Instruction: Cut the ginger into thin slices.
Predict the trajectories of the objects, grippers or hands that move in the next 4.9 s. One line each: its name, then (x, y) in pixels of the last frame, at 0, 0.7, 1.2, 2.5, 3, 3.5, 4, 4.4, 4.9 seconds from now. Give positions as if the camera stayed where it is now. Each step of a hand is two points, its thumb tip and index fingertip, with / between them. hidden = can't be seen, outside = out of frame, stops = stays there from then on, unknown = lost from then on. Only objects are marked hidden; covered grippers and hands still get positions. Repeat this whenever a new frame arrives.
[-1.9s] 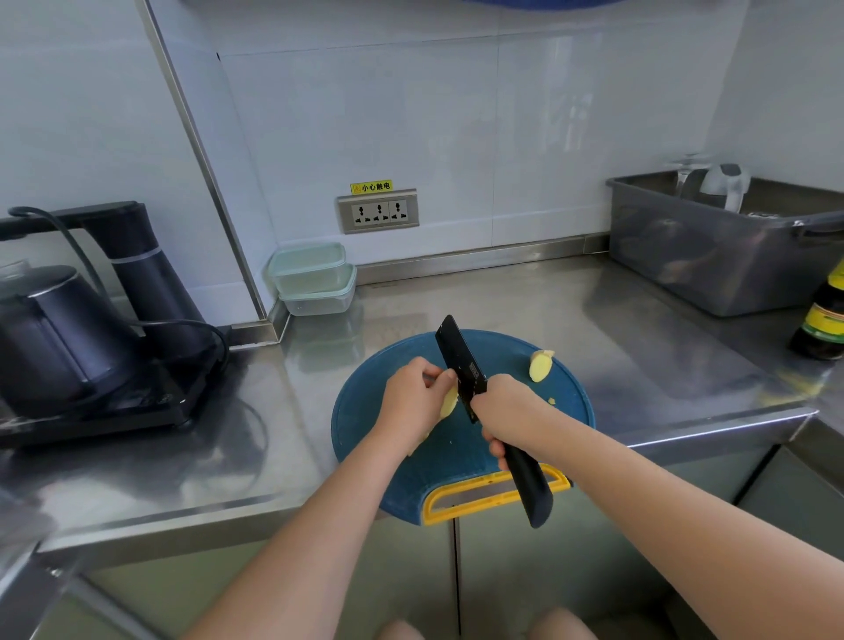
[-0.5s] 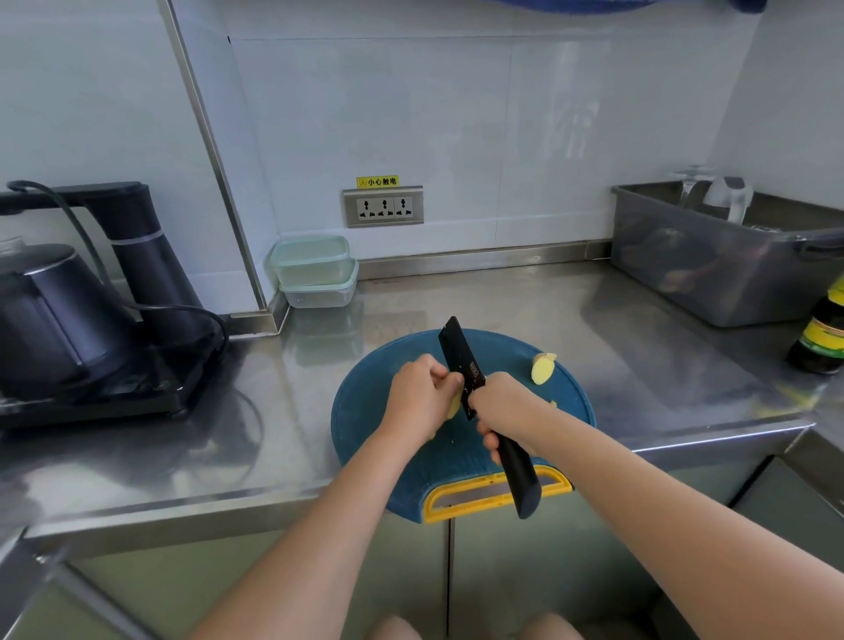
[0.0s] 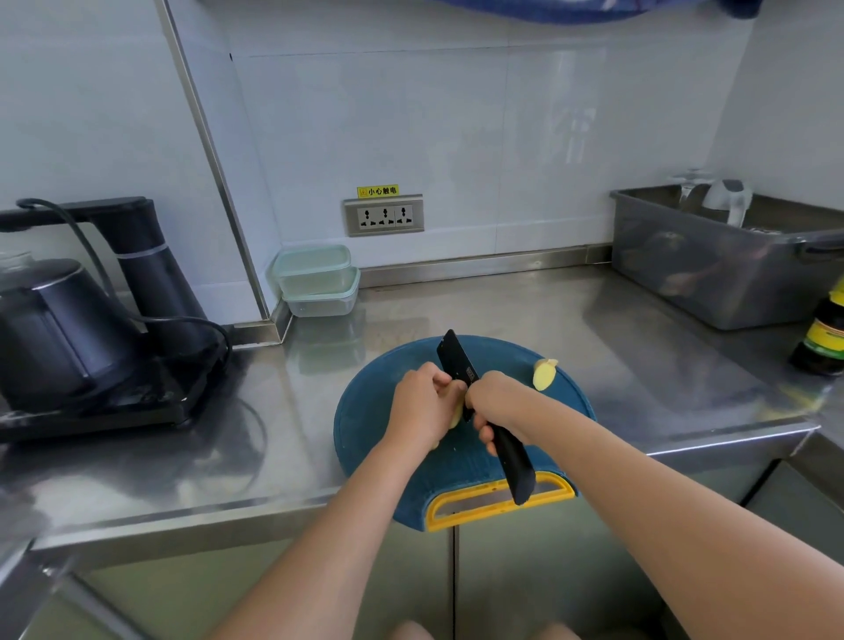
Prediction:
black kitchen knife: (472, 388) (495, 410) (491, 386) (472, 400) (467, 404) (464, 394) (453, 381) (466, 400) (454, 387)
large piece of ginger: (456, 413) (448, 401) (439, 391) (440, 393) (439, 393) (440, 397) (436, 394) stops
left hand: (458, 376)/(451, 380) (450, 369)/(446, 377) (454, 398)/(442, 372) (446, 393)/(445, 369) (445, 392)/(448, 372) (443, 389)/(445, 379) (440, 390)/(442, 378) (443, 384)/(434, 380) (443, 386)/(432, 380)
right hand: (471, 402)/(470, 421) (497, 420)/(498, 440) (495, 398)/(491, 406) (475, 407)/(473, 409) (469, 414)/(467, 421) (473, 409)/(470, 421) (468, 397)/(465, 413) (474, 417)/(474, 425) (469, 406)/(469, 422)

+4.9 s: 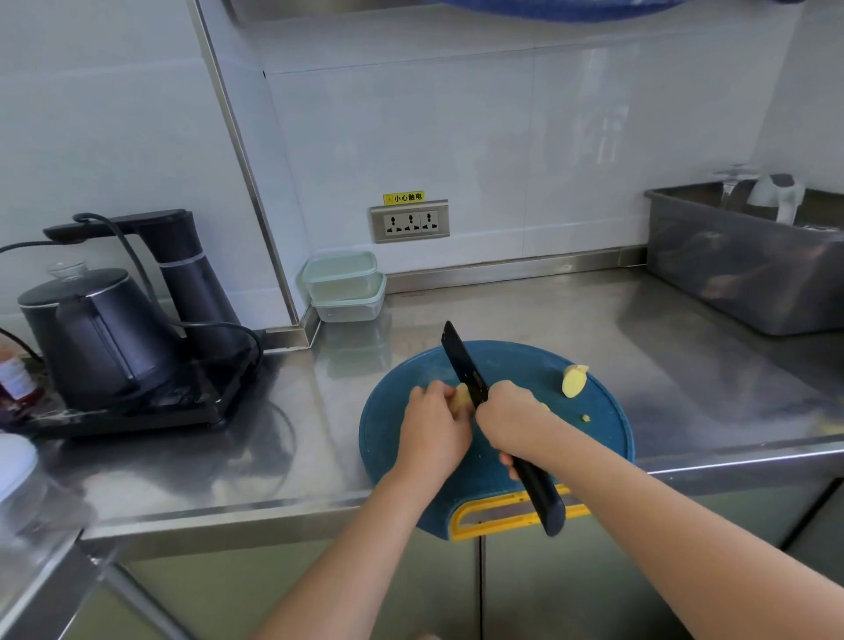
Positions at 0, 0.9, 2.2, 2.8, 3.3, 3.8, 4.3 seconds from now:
black kitchen knife: (479, 393) (484, 399) (477, 388) (476, 391) (490, 420) (525, 397) (488, 400)
right hand: (495, 412)/(494, 429) (499, 421)/(498, 437) (483, 408)/(488, 423) (481, 412)/(485, 425) (503, 449)/(507, 459) (520, 408)/(527, 424) (495, 409)/(500, 419)

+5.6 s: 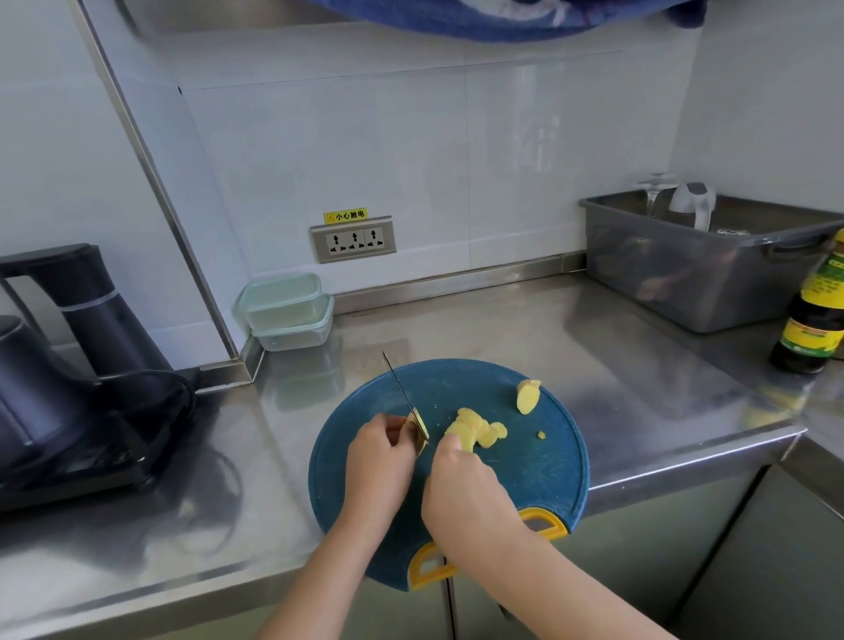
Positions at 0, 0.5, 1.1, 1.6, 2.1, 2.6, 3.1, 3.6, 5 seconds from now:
black kitchen knife: (419, 418) (419, 421) (419, 425) (438, 452) (425, 439) (444, 451) (418, 420) (435, 441) (454, 445)
large piece of ginger: (415, 429) (413, 433) (411, 431) (418, 431) (417, 431) (416, 431) (417, 429) (418, 432) (413, 453)
left hand: (407, 419)/(407, 420) (405, 416)/(406, 421) (403, 417)/(405, 421) (411, 415)/(408, 414) (410, 422)/(409, 417) (413, 422)/(410, 412) (414, 427)/(409, 412) (414, 424)/(411, 412) (417, 438)/(404, 430)

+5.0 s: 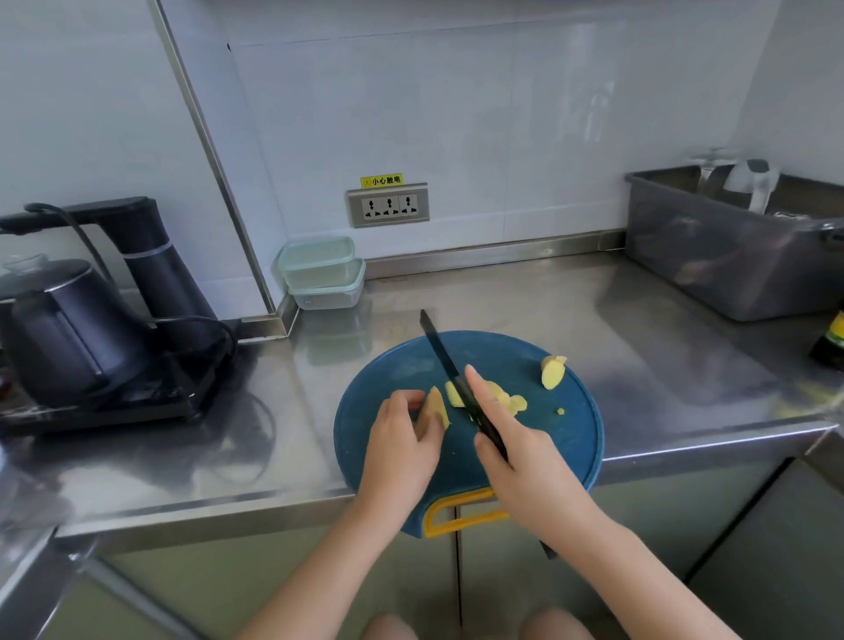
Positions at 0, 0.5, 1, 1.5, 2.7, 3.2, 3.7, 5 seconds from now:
black kitchen knife: (472, 406) (456, 419) (456, 416) (454, 421) (437, 398) (452, 426) (448, 404) (444, 423)
left hand: (437, 399)/(426, 390) (436, 401)/(426, 394) (443, 401)/(428, 397) (440, 401)/(428, 399) (435, 409)/(426, 404) (434, 411)/(423, 400) (438, 415)/(425, 394) (426, 406)/(417, 405)
right hand: (476, 432)/(468, 361) (474, 430)/(456, 380) (474, 431)/(458, 381) (467, 437)/(451, 384) (443, 400)/(428, 362) (457, 424)/(436, 379) (455, 393)/(437, 360) (460, 433)/(439, 385)

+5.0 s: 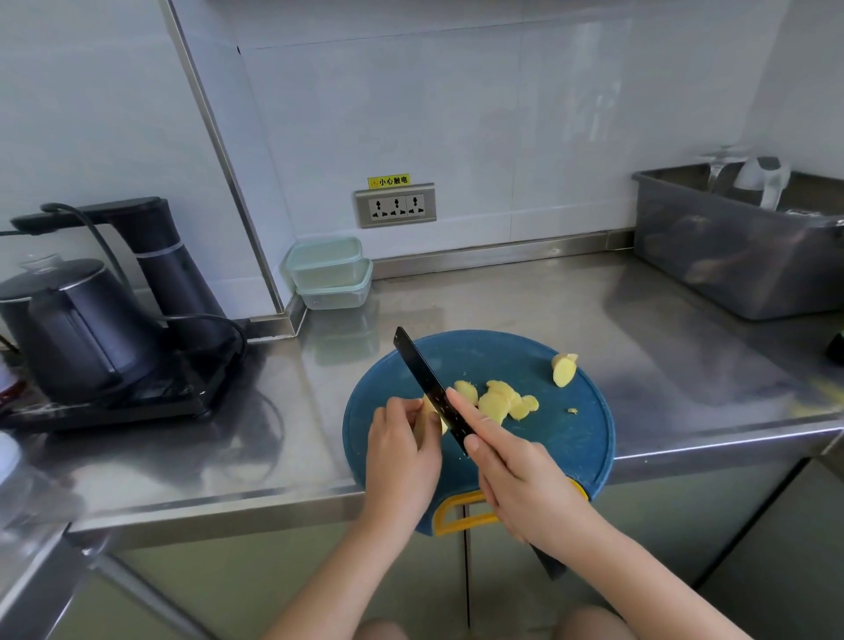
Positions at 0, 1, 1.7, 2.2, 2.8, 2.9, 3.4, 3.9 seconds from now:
black kitchen knife: (454, 420) (468, 409) (451, 422) (458, 411) (457, 410) (456, 410) (451, 411) (441, 400)
left hand: (435, 403)/(426, 402) (446, 423)/(428, 402) (432, 408)/(426, 390) stops
right hand: (469, 430)/(448, 382) (476, 419)/(483, 432) (459, 425)/(463, 431) (460, 413)/(468, 419) (459, 415)/(462, 417) (459, 411)/(464, 420) (455, 413)/(461, 419) (446, 404)/(454, 413)

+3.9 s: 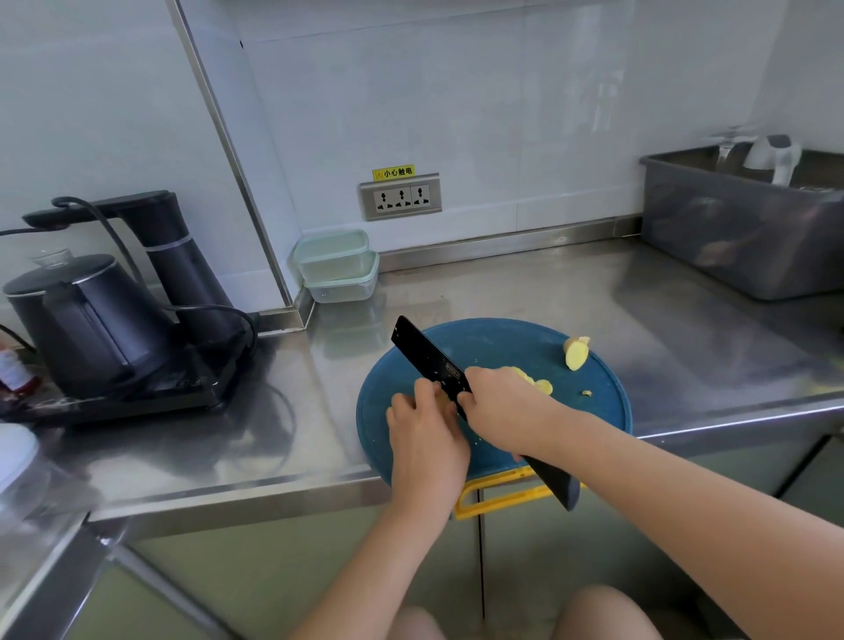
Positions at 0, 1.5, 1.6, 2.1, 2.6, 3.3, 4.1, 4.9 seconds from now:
black kitchen knife: (454, 384) (473, 407) (467, 404) (440, 380) (469, 405) (465, 389) (513, 366) (476, 370)
right hand: (459, 387)/(468, 397) (477, 407)/(490, 420) (472, 402)/(483, 416) (453, 379)/(460, 401) (475, 396)/(488, 418) (480, 376)/(482, 390) (519, 378)/(496, 355) (479, 361)/(489, 382)

